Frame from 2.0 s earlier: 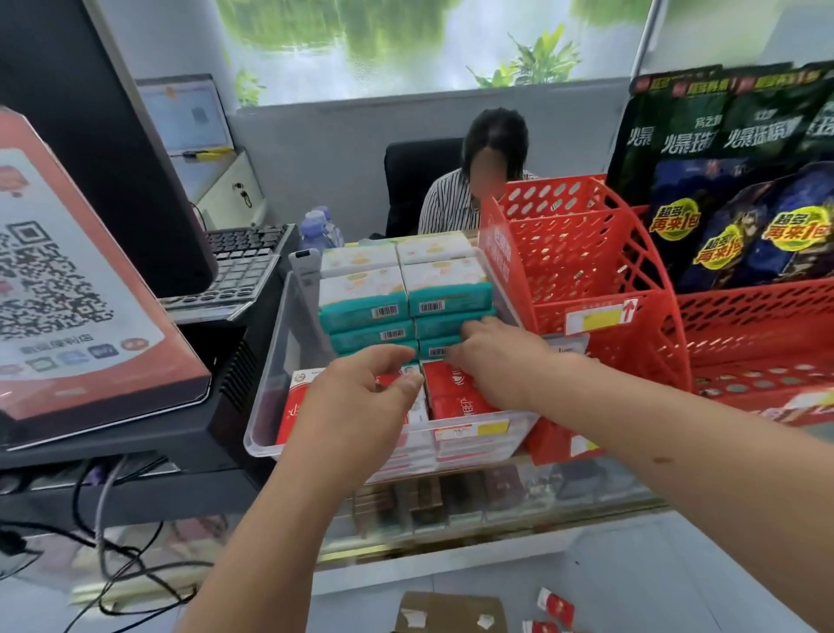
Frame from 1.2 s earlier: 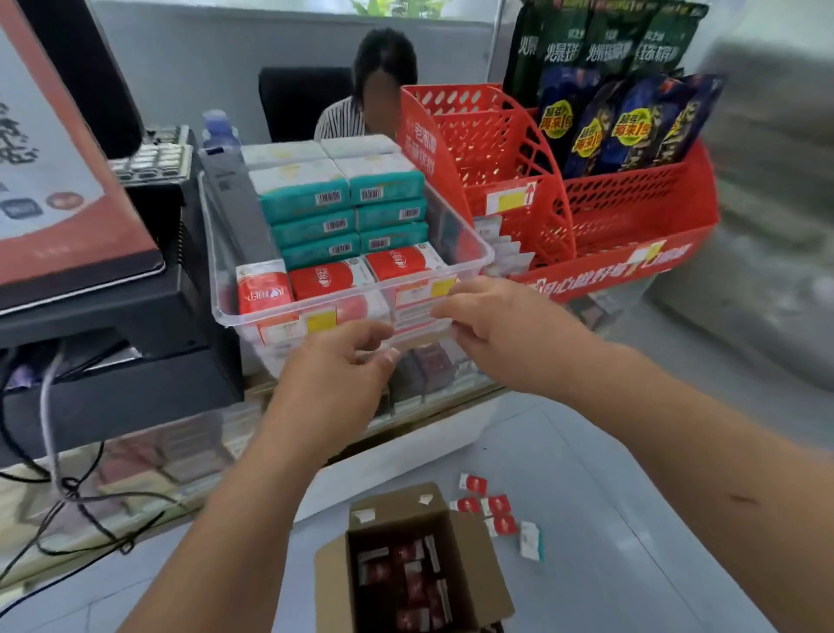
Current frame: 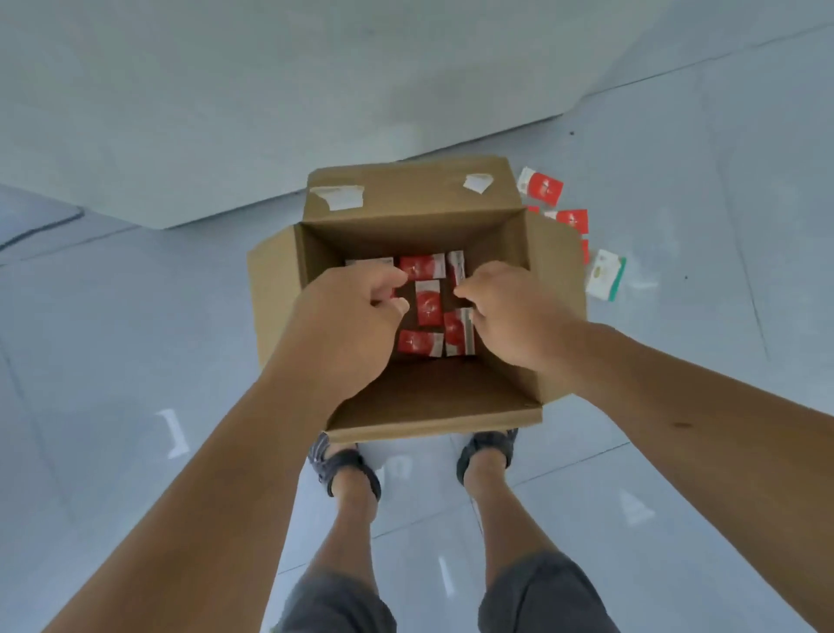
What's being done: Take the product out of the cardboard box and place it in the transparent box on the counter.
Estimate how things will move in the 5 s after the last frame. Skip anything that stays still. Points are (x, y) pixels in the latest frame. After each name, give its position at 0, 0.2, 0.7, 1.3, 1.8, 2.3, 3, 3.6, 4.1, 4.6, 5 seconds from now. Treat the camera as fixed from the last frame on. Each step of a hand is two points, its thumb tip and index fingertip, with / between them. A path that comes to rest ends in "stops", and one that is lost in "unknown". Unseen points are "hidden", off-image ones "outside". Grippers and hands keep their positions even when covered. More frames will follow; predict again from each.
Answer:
red and white tissue pack: (420, 343) (420, 343) hidden hidden (421, 289) hidden hidden hidden hidden hidden hidden
left hand: (400, 288)/(409, 261) (391, 306)/(397, 282) (394, 304)/(394, 281) (395, 303)/(398, 279) (413, 288)/(430, 259) unknown
right hand: (477, 308)/(460, 292) (447, 338)/(430, 316) unknown

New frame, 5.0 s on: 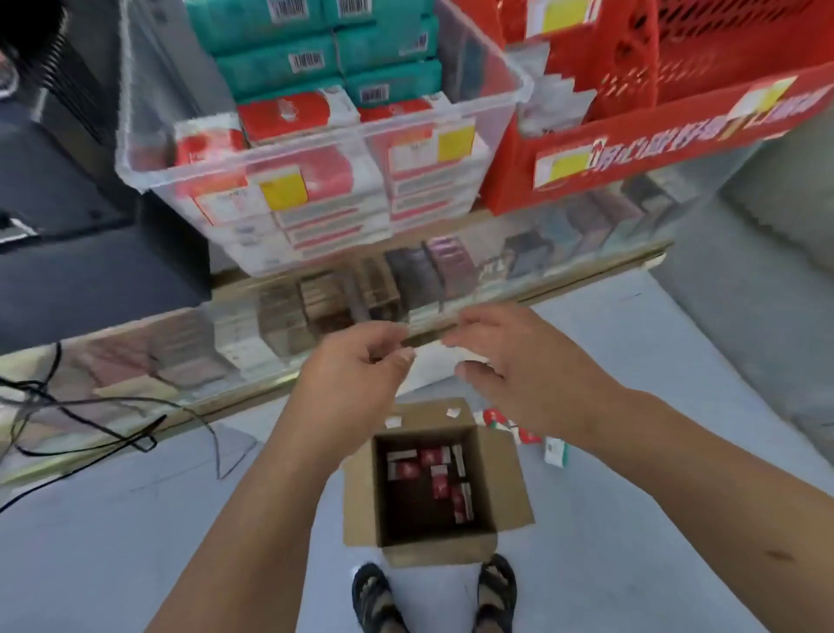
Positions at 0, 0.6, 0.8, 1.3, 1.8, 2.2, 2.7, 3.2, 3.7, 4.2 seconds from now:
red and white tissue pack: (467, 501) (467, 501) (467, 501) (467, 501) (458, 488) (435, 481) (442, 454) (451, 407) (426, 254) (295, 23)
left hand: (410, 340)/(415, 322) (410, 459)/(416, 450) (412, 475)/(416, 463) (420, 493)/(421, 480) (424, 488)/(424, 475) (427, 481)/(428, 468) (429, 449)/(429, 436) (421, 380)/(441, 387) (391, 194)/(417, 195) outside
right hand: (459, 360)/(438, 333) (466, 465)/(462, 461) (457, 485)/(453, 476) (448, 514)/(454, 508) (453, 495)/(457, 492) (430, 483)/(435, 465) (451, 448)/(453, 430) (481, 407)/(481, 367) (446, 300)/(398, 223) (325, 68)/outside

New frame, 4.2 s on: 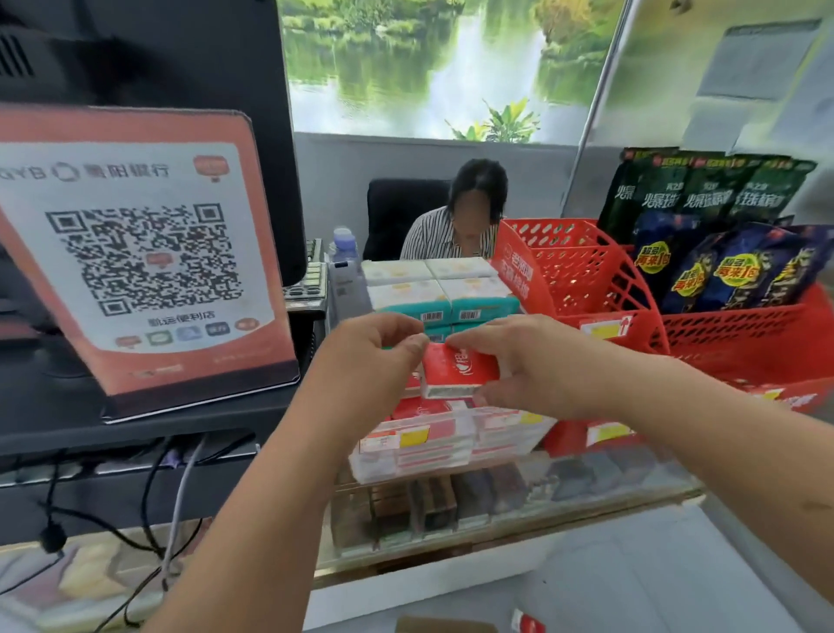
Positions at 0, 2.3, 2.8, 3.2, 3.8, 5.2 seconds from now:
red and white tissue pack: (459, 368) hidden hidden hidden hidden (435, 391)
red and white tissue pack: outside outside outside outside outside (503, 375)
left hand: (421, 329)/(432, 325) outside outside outside outside (455, 387)/(465, 362)
right hand: (470, 391)/(436, 330) outside unknown

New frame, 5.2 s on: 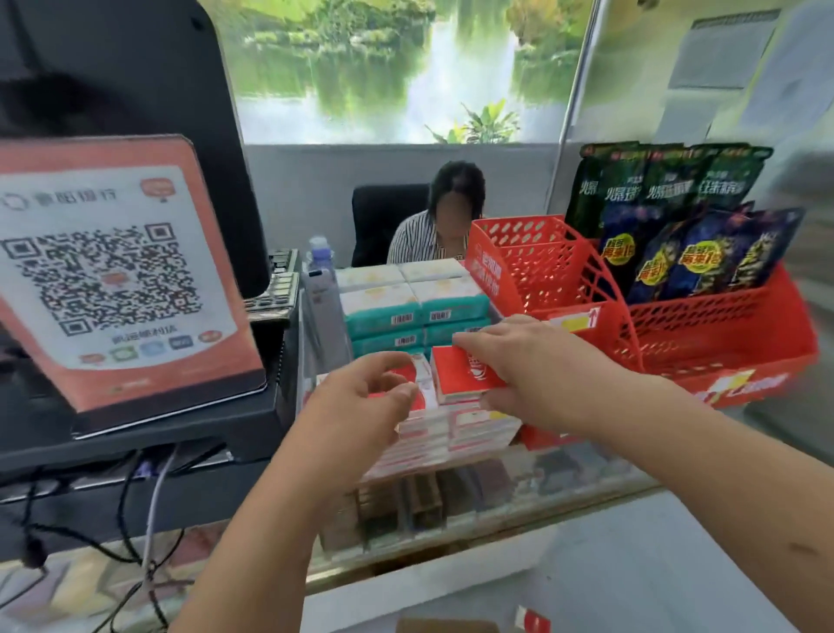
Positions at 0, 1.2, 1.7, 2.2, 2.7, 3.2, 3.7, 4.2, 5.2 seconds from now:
red and white tissue pack: (467, 371) (450, 356) (460, 363) stops
red and white tissue pack: outside outside outside outside outside outside outside outside (464, 516)
left hand: (415, 384)/(423, 360) (450, 372)/(457, 354) (458, 513)/(467, 500) outside outside outside outside outside (438, 483)/(448, 496)
right hand: (478, 393)/(452, 344) (474, 372)/(456, 359) (507, 523)/(487, 499) outside outside outside outside outside (480, 523)/(487, 487)

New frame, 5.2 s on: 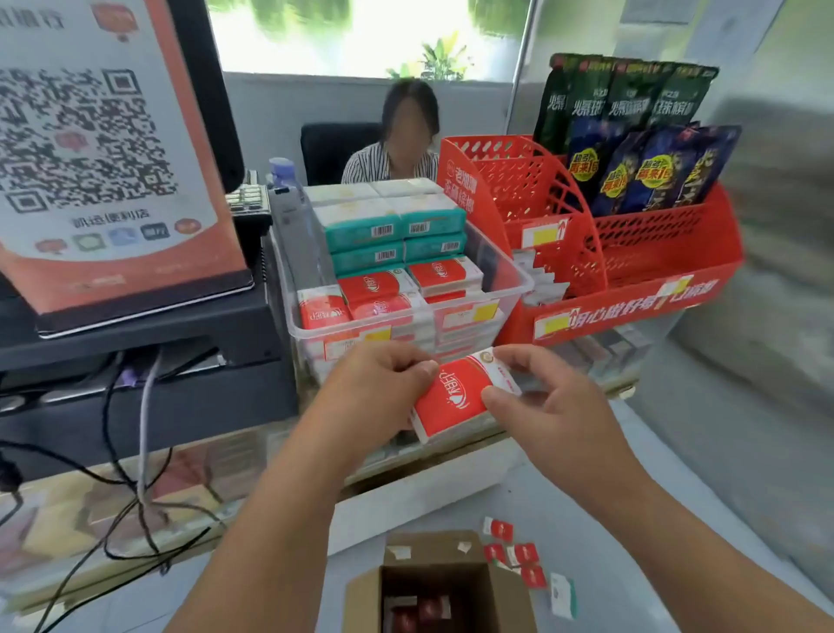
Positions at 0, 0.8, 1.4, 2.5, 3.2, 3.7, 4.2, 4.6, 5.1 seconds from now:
red and white tissue pack: (463, 393) (445, 282) (447, 294) hidden hidden hidden hidden hidden hidden
red and white tissue pack: outside outside outside outside hidden hidden outside (442, 616) (471, 562)
left hand: (439, 360)/(450, 370) (426, 220)/(428, 220) (446, 238)/(449, 233) (436, 551)/(444, 540) (427, 632)/(430, 617) outside/(434, 618) (427, 625)/(429, 610) (437, 603)/(440, 592) (461, 540)/(460, 515)
right hand: (481, 389)/(485, 359) (483, 284)/(457, 264) (471, 277)/(453, 268) (477, 576)/(467, 573) outside unknown

